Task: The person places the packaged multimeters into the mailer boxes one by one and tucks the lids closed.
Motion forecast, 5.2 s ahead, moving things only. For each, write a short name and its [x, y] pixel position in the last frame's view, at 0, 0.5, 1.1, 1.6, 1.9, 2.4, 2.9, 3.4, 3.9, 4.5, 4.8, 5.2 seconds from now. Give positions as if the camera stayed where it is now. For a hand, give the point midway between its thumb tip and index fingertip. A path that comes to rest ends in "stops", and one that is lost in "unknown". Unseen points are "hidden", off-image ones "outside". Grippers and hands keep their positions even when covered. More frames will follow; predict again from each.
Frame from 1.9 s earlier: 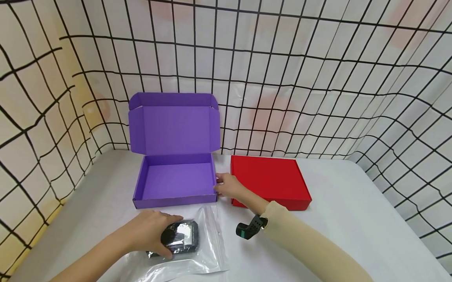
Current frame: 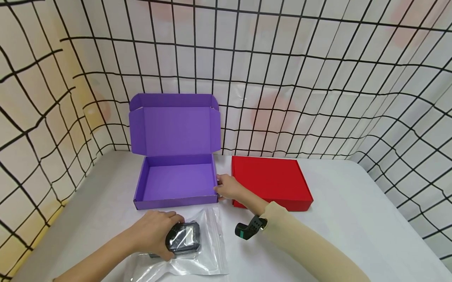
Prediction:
black multimeter in clear plastic bag: [178, 242] [177, 241] [173, 231] [167, 202] [176, 176] [180, 169] [178, 174] [176, 175] [179, 177] [180, 179] stops
left hand: [182, 239] [182, 240] [177, 227] [173, 198] [182, 173] [186, 165] [183, 169] [181, 172] [185, 174] [186, 177] stops

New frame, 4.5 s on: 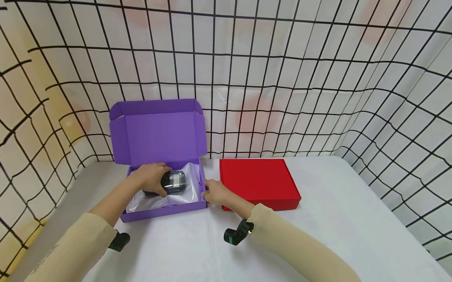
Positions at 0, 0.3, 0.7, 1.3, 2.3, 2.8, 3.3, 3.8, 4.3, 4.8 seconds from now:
left hand: [173, 183] [173, 183] [176, 184] [159, 168] [110, 150] [115, 144] [122, 137] [123, 140] [119, 146] [118, 153]
right hand: [205, 187] [205, 187] [205, 187] [205, 187] [215, 150] [214, 145] [209, 137] [207, 138] [205, 145] [205, 150]

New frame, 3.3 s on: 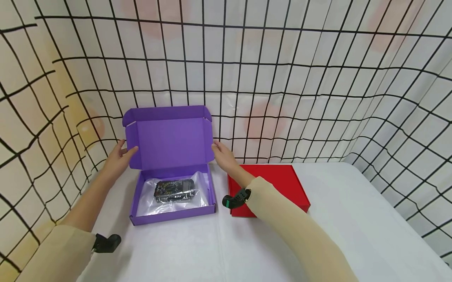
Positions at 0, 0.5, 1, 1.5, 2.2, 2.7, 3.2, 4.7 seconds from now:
purple mailer box: [172, 172] [172, 172] [171, 173] [170, 175] [171, 179] [171, 182] [172, 186] [173, 196]
left hand: [134, 142] [136, 144] [132, 150] [131, 157] [128, 160] [121, 164] [123, 168] [141, 199]
right hand: [217, 142] [216, 143] [213, 150] [213, 155] [217, 156] [219, 159] [216, 162] [212, 188]

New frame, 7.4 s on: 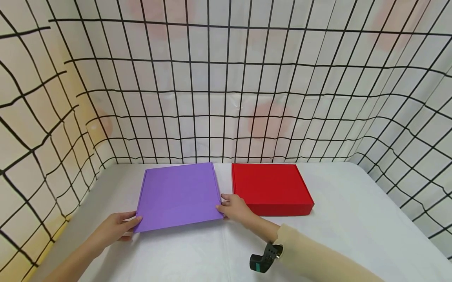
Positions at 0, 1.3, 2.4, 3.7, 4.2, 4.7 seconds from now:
left hand: [144, 215] [144, 215] [150, 198] [142, 219] [143, 219] [142, 223]

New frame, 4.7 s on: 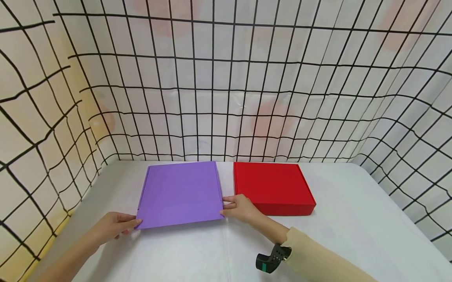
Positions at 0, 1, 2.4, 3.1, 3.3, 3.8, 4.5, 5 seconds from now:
left hand: [144, 220] [145, 207] [152, 197] stops
right hand: [225, 206] [224, 202] [219, 201] [217, 202] [217, 202] [217, 204] [216, 203] [219, 188]

